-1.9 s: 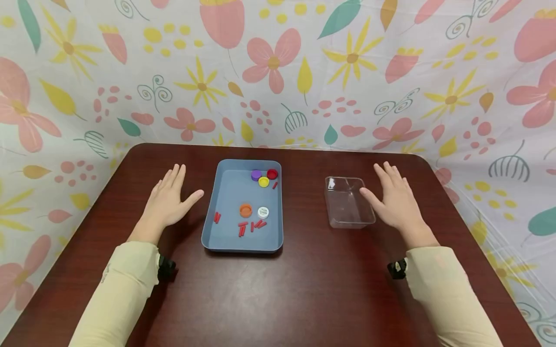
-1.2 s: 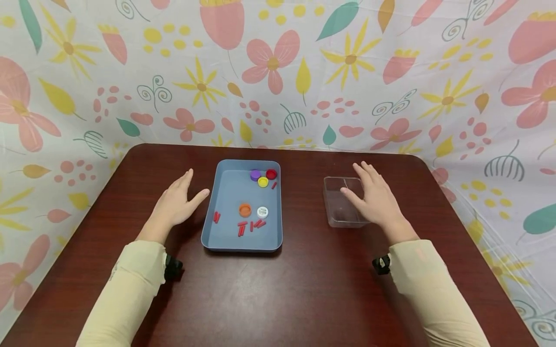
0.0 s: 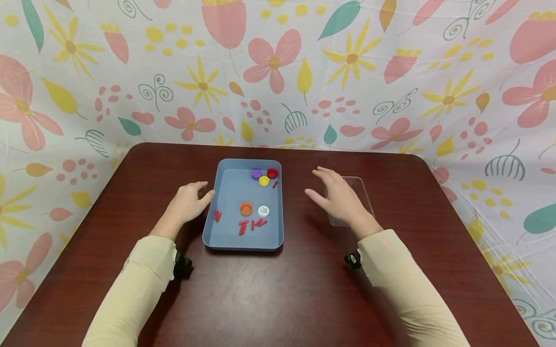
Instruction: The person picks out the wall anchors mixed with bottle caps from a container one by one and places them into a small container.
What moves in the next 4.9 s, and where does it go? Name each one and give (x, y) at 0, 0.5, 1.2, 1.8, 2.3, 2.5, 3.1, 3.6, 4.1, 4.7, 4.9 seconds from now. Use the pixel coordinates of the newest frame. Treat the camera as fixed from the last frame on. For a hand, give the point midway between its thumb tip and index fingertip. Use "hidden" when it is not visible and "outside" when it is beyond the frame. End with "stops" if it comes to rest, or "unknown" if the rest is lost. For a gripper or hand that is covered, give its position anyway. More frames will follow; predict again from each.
red wall anchor: (253, 225) (253, 225) (253, 225) (253, 225) (253, 225) (253, 225) (253, 225) (253, 223) (254, 222) (263, 211) (268, 209)
right hand: (319, 181) (302, 186) (287, 193) (269, 202) (263, 218) (263, 221) (261, 224) (262, 226) (264, 224) (272, 214) (277, 210)

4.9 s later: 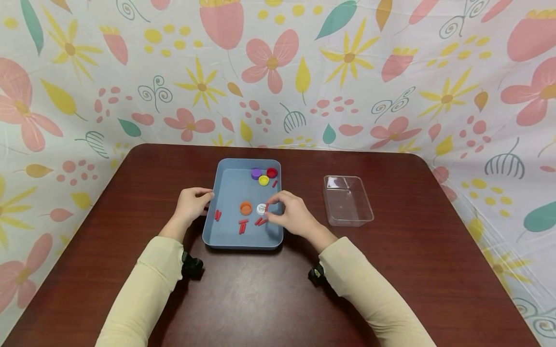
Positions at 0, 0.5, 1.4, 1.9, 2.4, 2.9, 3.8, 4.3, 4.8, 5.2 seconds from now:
red wall anchor: (267, 208) (281, 197) (322, 184) (344, 183) (344, 208) stops
right hand: (276, 210) (290, 199) (330, 187) (353, 186) (361, 187) (358, 185) (339, 184) (326, 187) (306, 190) (291, 196)

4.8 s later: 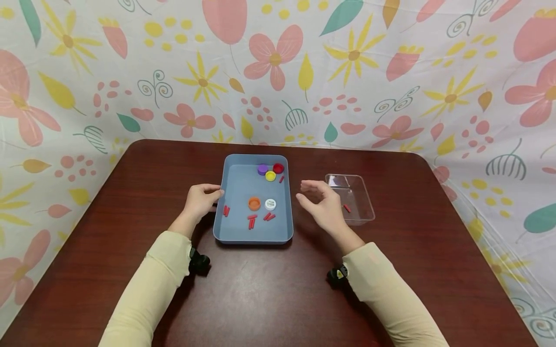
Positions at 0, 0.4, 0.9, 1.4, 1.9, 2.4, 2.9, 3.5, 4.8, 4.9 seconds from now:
right hand: (309, 189) (293, 195) (277, 203) (264, 211) (259, 215) (260, 219) (260, 224) stops

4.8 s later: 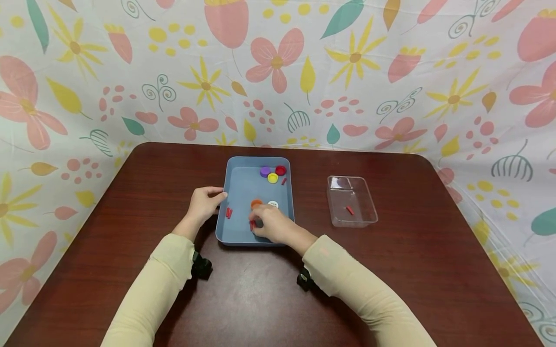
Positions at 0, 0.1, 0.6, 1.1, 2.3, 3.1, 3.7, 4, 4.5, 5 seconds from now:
red wall anchor: (254, 226) (254, 226) (253, 225) (252, 225) (251, 224) (252, 216) (278, 204) (289, 199) (318, 190) (345, 185)
right hand: (259, 226) (259, 227) (259, 226) (265, 224) (262, 225) (269, 218) (286, 207) (298, 202) (327, 194) (356, 188)

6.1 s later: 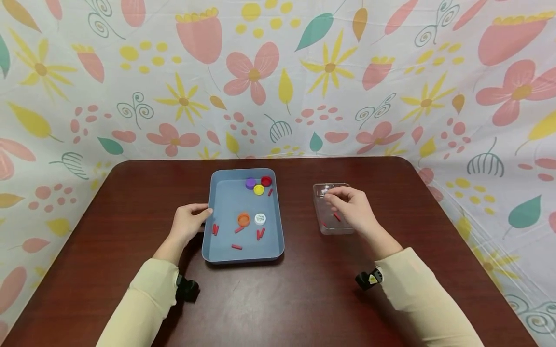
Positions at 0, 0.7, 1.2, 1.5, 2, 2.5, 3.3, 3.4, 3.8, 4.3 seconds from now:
right hand: (333, 195) (306, 198) (288, 204) (277, 209) (261, 220) (249, 231) (242, 245) (242, 245) (243, 250) (245, 249)

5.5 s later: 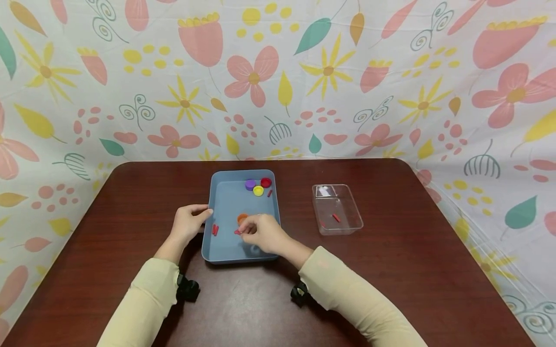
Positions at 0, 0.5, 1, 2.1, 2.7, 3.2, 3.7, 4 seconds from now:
red wall anchor: (239, 232) (250, 223) (261, 219) (294, 205) (324, 199) (332, 220) stops
right hand: (250, 235) (261, 226) (270, 222) (305, 208) (334, 201) (350, 201) (345, 200) (338, 200)

